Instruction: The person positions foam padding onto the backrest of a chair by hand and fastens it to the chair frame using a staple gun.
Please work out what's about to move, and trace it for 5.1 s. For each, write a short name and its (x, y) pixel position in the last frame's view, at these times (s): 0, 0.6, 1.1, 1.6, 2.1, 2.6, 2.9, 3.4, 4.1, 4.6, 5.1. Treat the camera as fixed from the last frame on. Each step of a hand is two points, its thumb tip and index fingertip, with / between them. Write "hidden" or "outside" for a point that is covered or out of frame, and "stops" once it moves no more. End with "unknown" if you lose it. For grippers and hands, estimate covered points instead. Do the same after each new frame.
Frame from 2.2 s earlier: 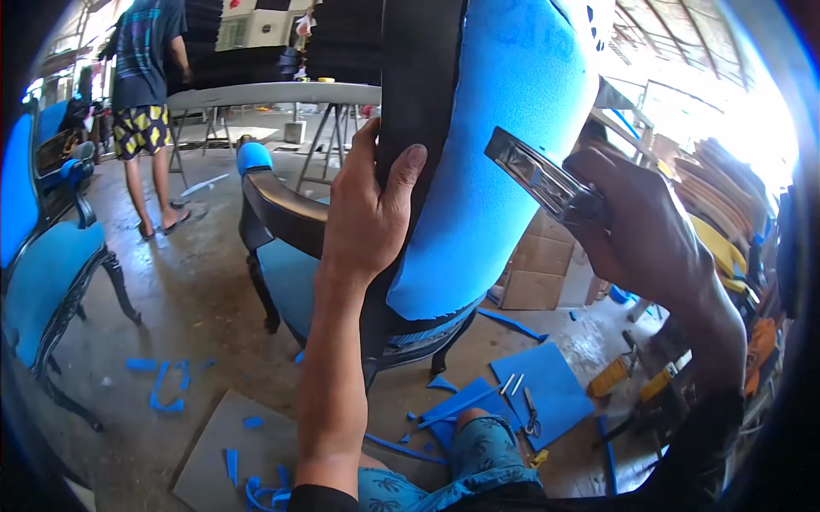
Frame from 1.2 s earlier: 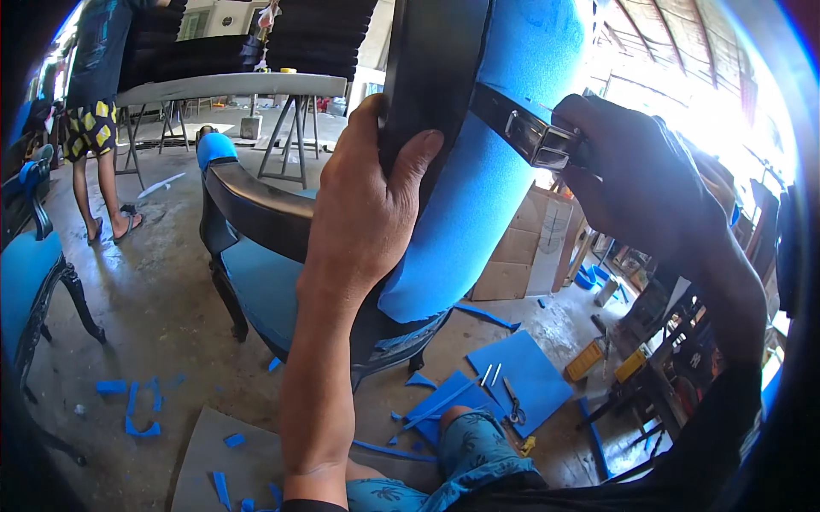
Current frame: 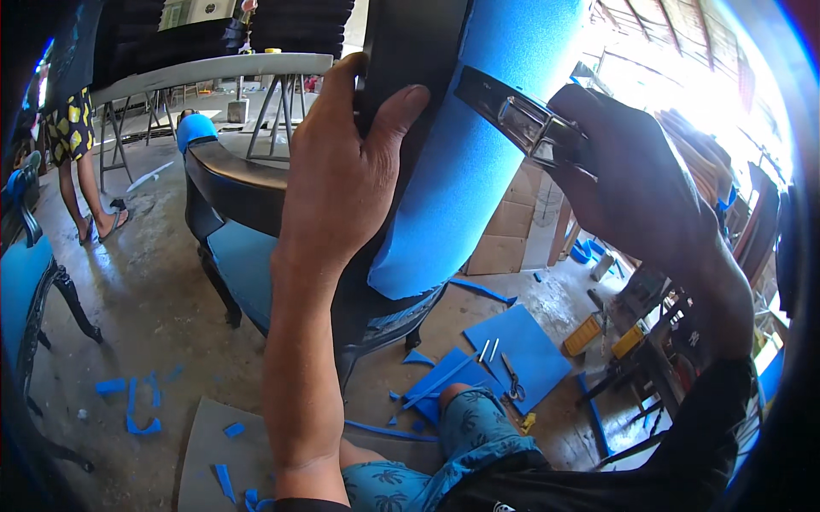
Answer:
blue and chrome staple gun: (523, 120) (516, 116) (524, 128) (534, 379) (520, 372) (544, 372) (553, 360) (543, 337) (553, 296) (542, 272) (499, 256)
left hand: (424, 94)/(384, 72) (427, 95)/(374, 68) (421, 92)/(384, 66) (406, 93)/(363, 62) (432, 92)/(384, 69) (337, 316)/(304, 305) (405, 263)/(340, 235) (420, 244)/(376, 228) (424, 228)/(349, 225) (432, 232)/(363, 222) (437, 254)/(371, 248)
right hand: (564, 158)/(550, 116) (553, 159)/(551, 122) (561, 161)/(563, 138) (533, 391)/(533, 387) (516, 383)/(513, 381) (545, 375)/(541, 375) (556, 365)/(551, 366) (541, 359)/(536, 352) (548, 324)/(543, 304) (546, 299)/(544, 271) (535, 275)/(524, 247)

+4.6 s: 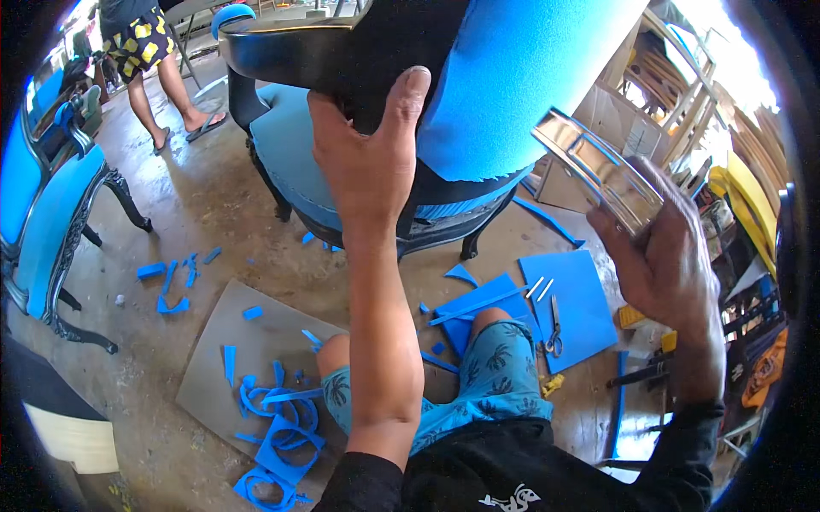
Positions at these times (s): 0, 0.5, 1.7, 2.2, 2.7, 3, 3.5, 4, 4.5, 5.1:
blue and chrome staple gun: (600, 173) (536, 126) (515, 119) (514, 126) (508, 128) (511, 126) (507, 124) (503, 122) (508, 131) (520, 111)
left hand: (437, 76)/(362, 70) (452, 113)/(365, 97) (447, 93)/(362, 102) (446, 96)/(373, 85) (442, 93)/(367, 83) (442, 94)/(366, 82) (435, 98)/(374, 83) (436, 108)/(376, 87) stops
right hand: (600, 214)/(603, 173) (588, 169)/(571, 116) (578, 152)/(556, 111) (564, 161)/(546, 119) (560, 166)/(541, 121) (558, 165)/(542, 123) (553, 164)/(537, 122) (550, 160)/(532, 125) (548, 168)/(548, 140) (569, 158)/(553, 110)

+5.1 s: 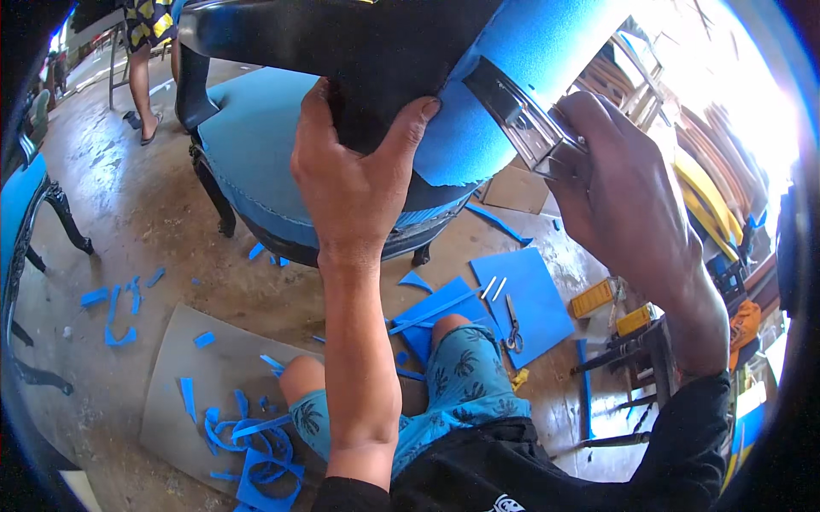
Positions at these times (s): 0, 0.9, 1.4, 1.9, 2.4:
blue and chrome staple gun: (521, 116) (522, 111) (525, 131) (507, 125) (505, 121)

